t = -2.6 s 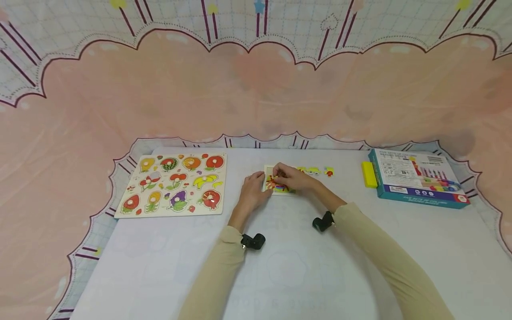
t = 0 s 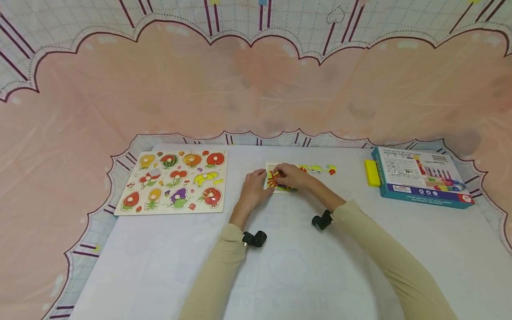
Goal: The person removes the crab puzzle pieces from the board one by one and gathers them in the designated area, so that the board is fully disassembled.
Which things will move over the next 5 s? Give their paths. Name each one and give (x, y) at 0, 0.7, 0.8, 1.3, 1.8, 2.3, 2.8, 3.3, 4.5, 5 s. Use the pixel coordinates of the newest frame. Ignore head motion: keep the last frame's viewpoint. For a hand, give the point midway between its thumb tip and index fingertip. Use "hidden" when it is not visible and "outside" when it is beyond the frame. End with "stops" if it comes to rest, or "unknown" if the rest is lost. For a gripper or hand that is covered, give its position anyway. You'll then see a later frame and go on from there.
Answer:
crab puzzle piece with left legs: (274, 175) (273, 176) (273, 175) (274, 175) (282, 168) (307, 175) (305, 178) (304, 179) hidden hidden
right hand: (269, 178) (268, 177) (268, 177) (268, 176) (277, 167) (302, 174) (300, 178) (295, 174) (276, 175) (276, 175)

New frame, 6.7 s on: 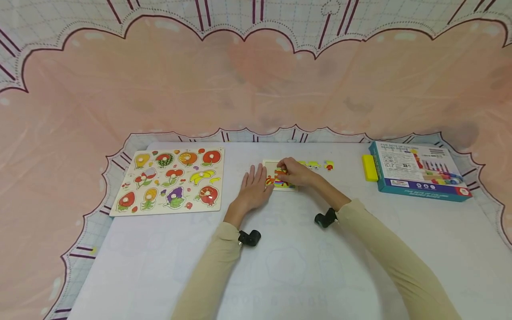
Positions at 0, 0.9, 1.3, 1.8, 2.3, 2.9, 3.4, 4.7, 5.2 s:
crab puzzle piece with orange body: (280, 172) (280, 173) (280, 172) (280, 173) (281, 171) (307, 161) (317, 172) (315, 176) hidden
right hand: (272, 172) (271, 173) (271, 172) (271, 172) (273, 169) (299, 158) (310, 171) (308, 173) (287, 173)

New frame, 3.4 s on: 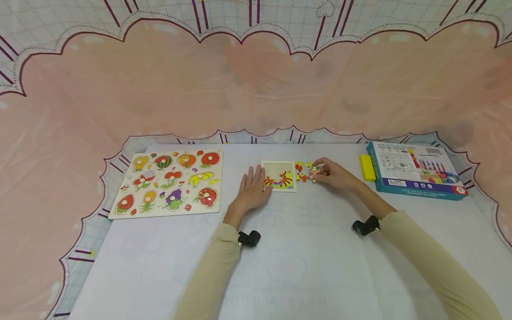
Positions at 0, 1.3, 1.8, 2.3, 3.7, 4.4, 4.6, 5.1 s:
right hand: (308, 171) (306, 174) (285, 173) (280, 176) stops

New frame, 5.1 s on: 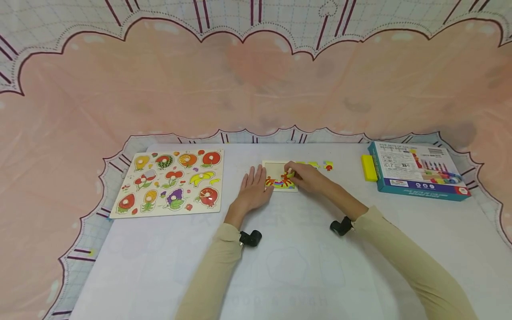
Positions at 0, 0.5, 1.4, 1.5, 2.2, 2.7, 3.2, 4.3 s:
crab puzzle piece with right legs: (290, 174) (289, 174) (332, 174) stops
right hand: (282, 177) (282, 175) (326, 173) (325, 174) (324, 176) (320, 170) (285, 174) (267, 183)

